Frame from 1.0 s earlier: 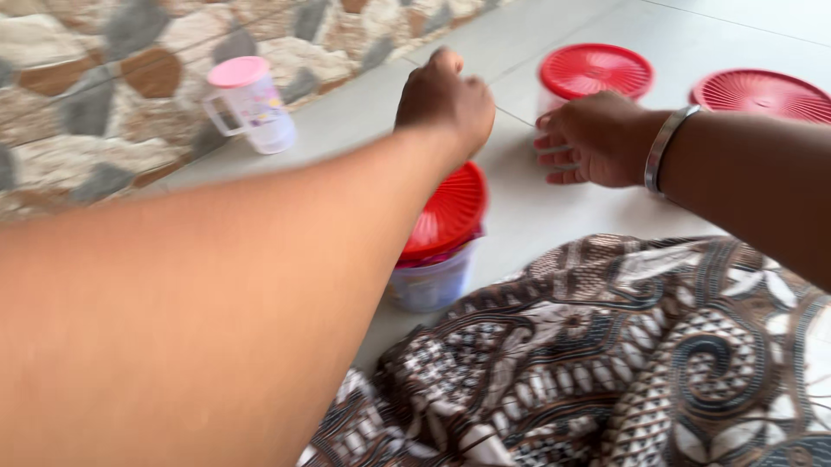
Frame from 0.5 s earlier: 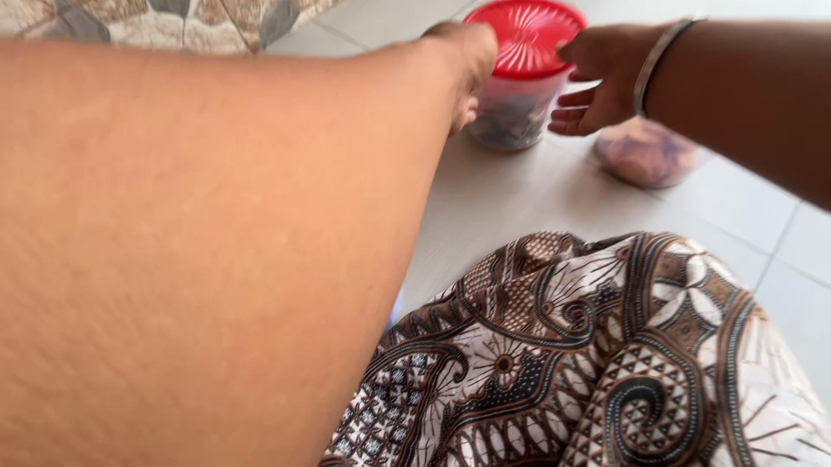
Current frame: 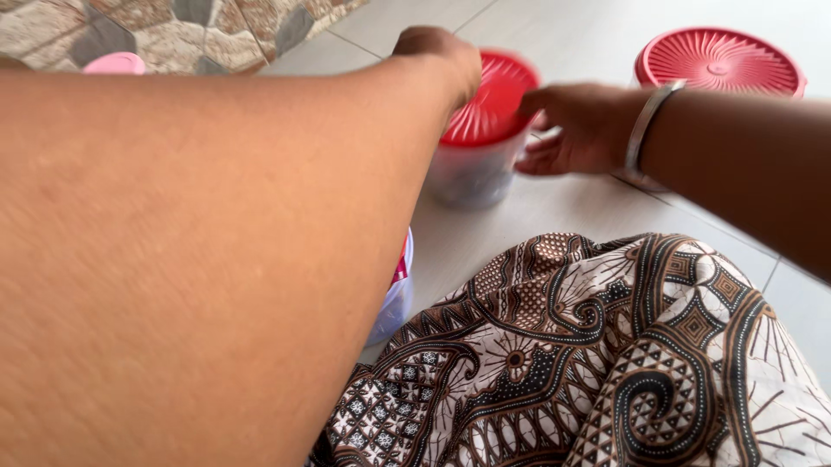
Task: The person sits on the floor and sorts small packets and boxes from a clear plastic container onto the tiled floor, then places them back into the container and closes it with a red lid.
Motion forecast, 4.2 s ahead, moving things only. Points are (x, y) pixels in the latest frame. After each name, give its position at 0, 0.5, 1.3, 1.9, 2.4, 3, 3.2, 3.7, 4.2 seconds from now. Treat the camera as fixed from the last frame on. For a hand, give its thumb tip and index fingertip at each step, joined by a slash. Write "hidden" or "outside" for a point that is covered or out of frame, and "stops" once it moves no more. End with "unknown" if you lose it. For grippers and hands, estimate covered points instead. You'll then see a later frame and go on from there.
red-lidded clear container with dark packets: (479, 131) (457, 190) (388, 218) stops
red-lidded clear container with orange-brown contents: (712, 91) (712, 91) (648, 114) (564, 173) (527, 238) stops
left hand: (460, 26)/(445, 41) (504, 48)/(471, 39) (633, 43)/(588, 48) (533, 65)/(493, 81) (124, 102)/(247, 88) (56, 147)/(202, 120) (161, 115)/(244, 142) (190, 271)/(156, 207) (237, 203)/(201, 142)
right hand: (511, 119)/(531, 129) (568, 101)/(568, 84) (704, 87)/(691, 79) (619, 106)/(625, 81) (523, 9)/(447, 72) (400, 45)/(345, 110) (264, 119)/(301, 119) (345, 224)/(359, 152) (407, 218)/(421, 149)

